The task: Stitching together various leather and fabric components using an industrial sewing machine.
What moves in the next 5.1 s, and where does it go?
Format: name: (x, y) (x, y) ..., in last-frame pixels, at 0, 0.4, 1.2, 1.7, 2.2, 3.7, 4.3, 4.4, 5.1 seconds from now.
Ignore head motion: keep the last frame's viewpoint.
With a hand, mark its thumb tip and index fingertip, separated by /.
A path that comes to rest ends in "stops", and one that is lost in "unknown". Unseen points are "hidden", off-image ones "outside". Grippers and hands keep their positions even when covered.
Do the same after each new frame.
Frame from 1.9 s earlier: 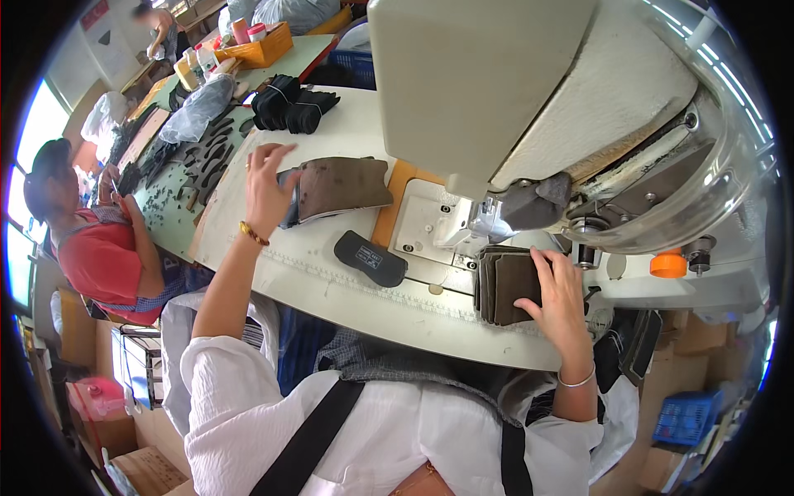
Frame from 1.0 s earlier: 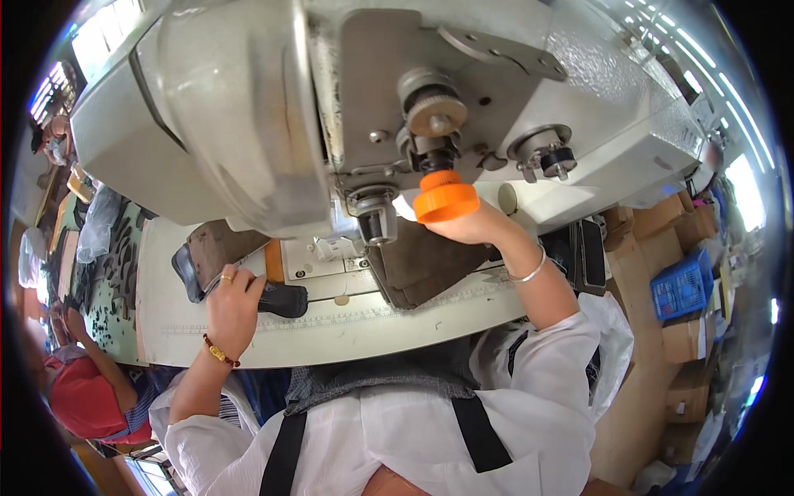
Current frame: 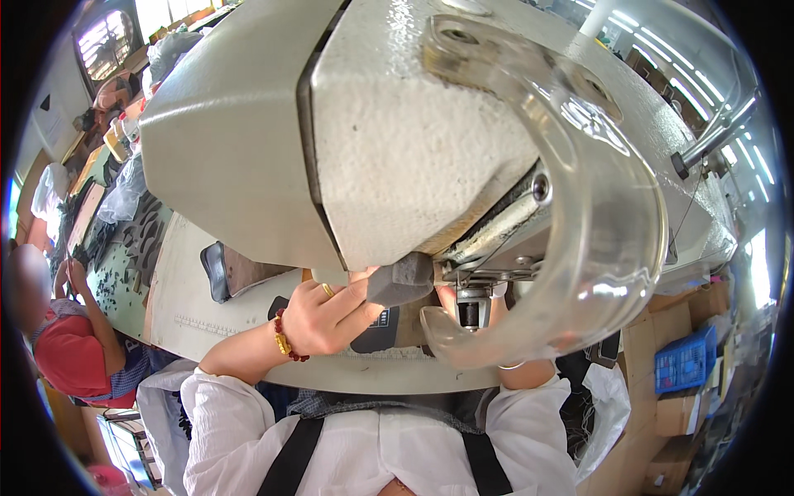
black fabric piece with white label: (376, 321) (375, 323) (374, 328) (375, 325) (372, 321) (358, 308) (371, 324) (371, 325) (377, 332)
brown leather panel: (412, 322) (409, 323) (412, 322) (409, 322) (413, 322) (397, 312) (411, 305) (411, 305) (412, 316)
left hand: (364, 303)/(356, 302) (364, 299)/(359, 294) (358, 303)/(364, 301) (363, 304)/(360, 301) (360, 299)/(367, 285) (359, 297)/(374, 278) (363, 308)/(379, 297) (363, 308)/(379, 296) (362, 318)/(375, 309)
right hand: (422, 305)/(430, 265) (416, 318)/(423, 246) (423, 311)/(438, 268) (426, 305)/(438, 280) (423, 297)/(436, 289) (412, 333)/(404, 330) (417, 334)/(410, 333) (415, 335)/(407, 331) (407, 345)/(390, 342)

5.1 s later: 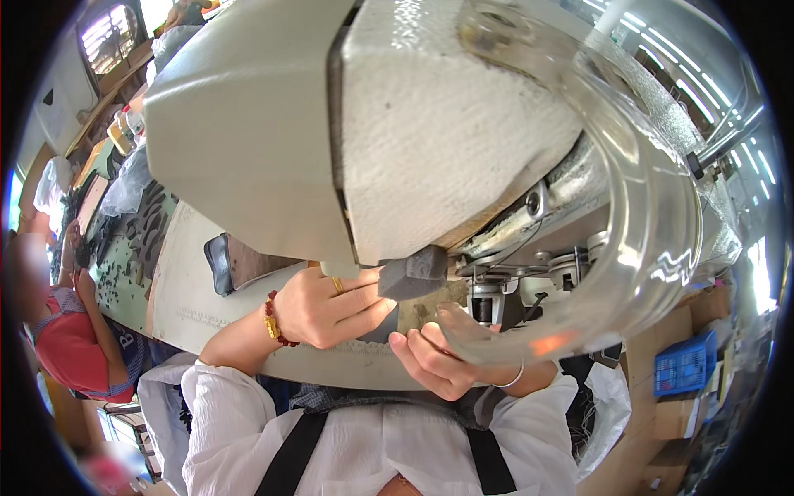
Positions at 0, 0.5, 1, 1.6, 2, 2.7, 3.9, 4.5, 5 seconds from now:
black fabric piece with white label: (382, 327) (371, 314) hidden hidden hidden hidden (231, 256) (218, 265) (218, 265)
brown leather panel: (419, 311) (397, 312) hidden hidden hidden hidden (266, 242) (251, 260) (251, 260)
brown leather panel: hidden hidden hidden hidden hidden (446, 322) (469, 315) (452, 310) (433, 304)
left hand: (368, 312)/(382, 304) (358, 290)/(367, 284) (362, 265)/(370, 256) (359, 281)/(367, 275) (361, 279)/(360, 262) (367, 258)/(375, 244) (236, 237)/(230, 222) (315, 323)/(319, 308) (303, 306)/(305, 294)
right hand: (413, 340)/(397, 337) (432, 304)/(405, 297) (431, 294)/(401, 290) (428, 312)/(408, 299) (431, 319)/(419, 298) (450, 288)/(446, 264) (477, 312)/(481, 282) (469, 272)/(469, 260) (453, 258)/(439, 255)

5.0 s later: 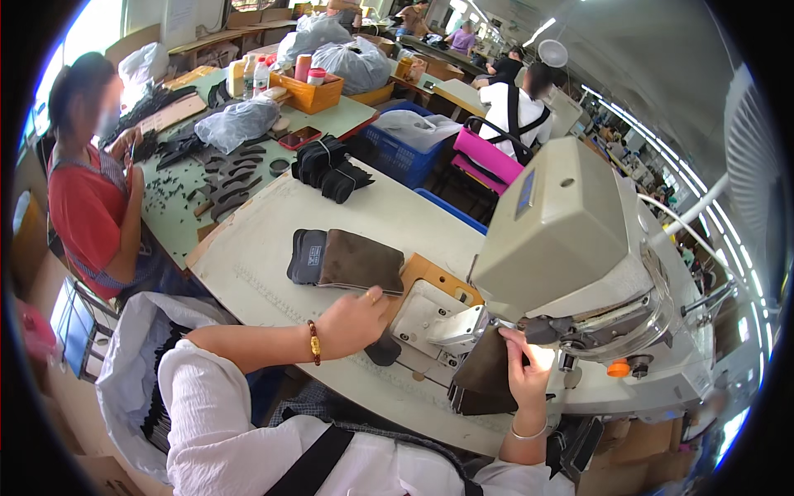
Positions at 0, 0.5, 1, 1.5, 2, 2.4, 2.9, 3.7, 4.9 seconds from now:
black fabric piece with white label: (382, 340) (482, 377) (460, 365) (448, 364) (451, 364) (453, 361) (449, 358) (459, 362) (460, 364)
brown leather panel: (486, 368) (483, 391) (463, 379) (476, 373) (471, 377) (470, 377) (468, 376) (477, 362) (485, 368)
left hand: (370, 328)/(376, 320) (467, 358)/(484, 352) (451, 343)/(462, 342) (435, 344)/(442, 337) (439, 338)/(461, 332) (445, 334)/(463, 331) (443, 331)/(465, 325) (449, 345)/(466, 342) (455, 347)/(461, 345)
right hand: (512, 341)/(505, 334) (495, 358)/(499, 344) (490, 376)/(510, 352) (502, 364)/(522, 342) (491, 362)/(508, 349) (485, 359)/(501, 343) (478, 362)/(495, 342) (475, 387)/(478, 379) (470, 384)/(468, 378)

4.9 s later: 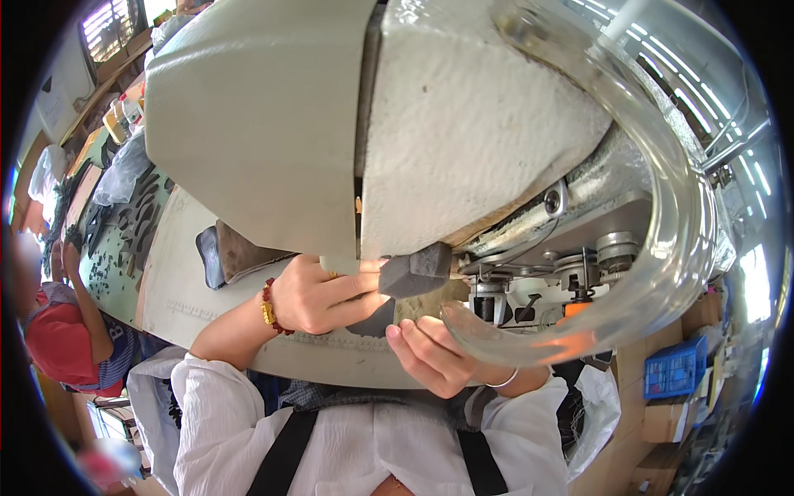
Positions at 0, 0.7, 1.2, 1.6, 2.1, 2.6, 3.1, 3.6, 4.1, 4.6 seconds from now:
black fabric piece with white label: (375, 320) (369, 312) hidden hidden hidden hidden hidden hidden (212, 250) (220, 252)
brown leather panel: (422, 305) hidden hidden hidden hidden hidden hidden hidden (255, 230) (252, 235)
brown leather panel: hidden hidden hidden hidden hidden hidden hidden (446, 313) (464, 305) (464, 305)
stack of sewn brown and black pieces: (241, 260) (241, 260) (241, 260) (241, 260) (241, 260) (241, 260) (241, 260) (241, 260) (241, 260) (219, 270)
left hand: (368, 297)/(371, 294) (361, 277)/(363, 277) (356, 279)/(363, 280) (353, 283)/(364, 283) (350, 283)/(360, 284) (353, 268)/(360, 268) (358, 261)/(364, 258) (373, 150)/(380, 133) (216, 220)/(221, 206) (232, 193)/(238, 208)
right hand: (408, 334)/(397, 330) (418, 301)/(391, 299) (416, 286)/(398, 286) (420, 281)/(404, 276) (419, 303)/(412, 284) (424, 304)/(421, 282) (431, 282)/(431, 259) (449, 337)/(447, 293) (360, 352)/(341, 321) (283, 270)/(252, 207)

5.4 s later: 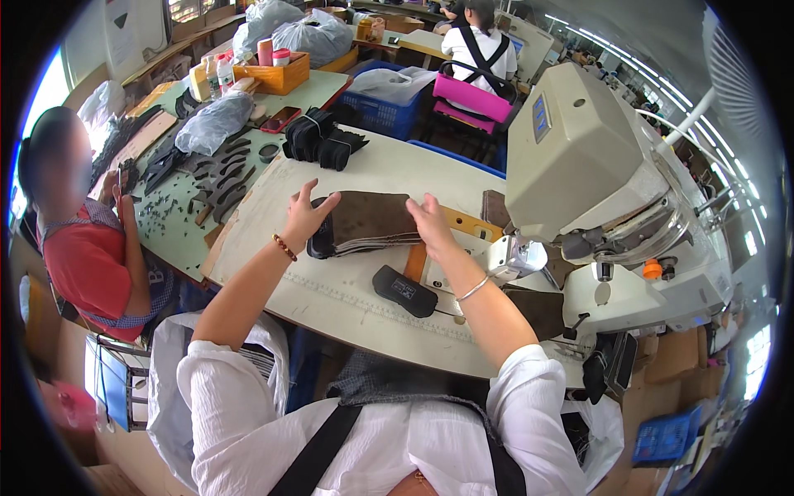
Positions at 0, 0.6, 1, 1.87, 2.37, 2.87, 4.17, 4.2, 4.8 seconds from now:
black fabric piece with white label: (404, 291) (404, 291) (409, 294) (414, 289) (520, 315) (502, 296) (494, 295) (494, 295) (485, 293)
brown leather panel: (536, 312) (536, 312) (536, 312) (517, 317) (530, 314) (519, 305) (511, 308) stops
left hand: (337, 195)/(316, 182) (341, 206)/(321, 183) (384, 302)/(393, 289) (389, 278)/(407, 266) (504, 296)/(524, 286) (492, 281)/(505, 277) (487, 276)/(502, 267) (488, 275)/(503, 267) (481, 280)/(492, 272)
right hand: (403, 201)/(420, 197) (378, 215)/(405, 193) (481, 335)/(485, 326) (520, 310)/(525, 292) (540, 289)/(539, 282) (563, 294)/(540, 287) (528, 284)/(532, 269) (529, 283)/(533, 269) (521, 287)/(524, 267)

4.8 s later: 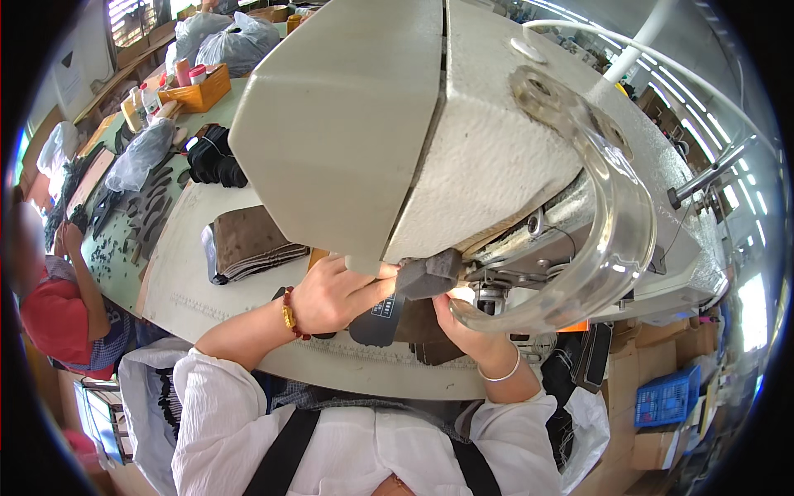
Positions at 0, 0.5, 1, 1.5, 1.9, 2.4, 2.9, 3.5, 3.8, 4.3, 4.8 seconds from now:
black fabric piece with white label: (378, 314) (375, 312) (384, 302) (380, 345) (370, 374) (324, 357) (365, 346) (377, 321) stops
brown leather panel: (422, 320) (422, 320) (442, 311) (432, 349) (424, 366) (406, 368) (419, 326) (413, 324) (410, 324) (413, 326) (422, 321)
left hand: (376, 296)/(386, 287) (367, 294)/(383, 284) (371, 292)/(400, 279) (390, 316)/(396, 319) (385, 348)/(385, 350) (342, 345)/(350, 330) (374, 317)/(383, 319) (372, 292)/(385, 292) (369, 292)/(383, 285) (362, 294)/(371, 278) (373, 291)/(386, 279)
right hand: (441, 293)/(439, 270) (437, 295)/(437, 285) (688, 352)/(692, 335) (727, 274)/(712, 274) (658, 357)/(667, 338) (419, 338)/(422, 326) (425, 296)/(421, 283) (427, 310)/(432, 301) (426, 318)/(431, 299) (435, 310)/(433, 282) (484, 283)/(459, 279)

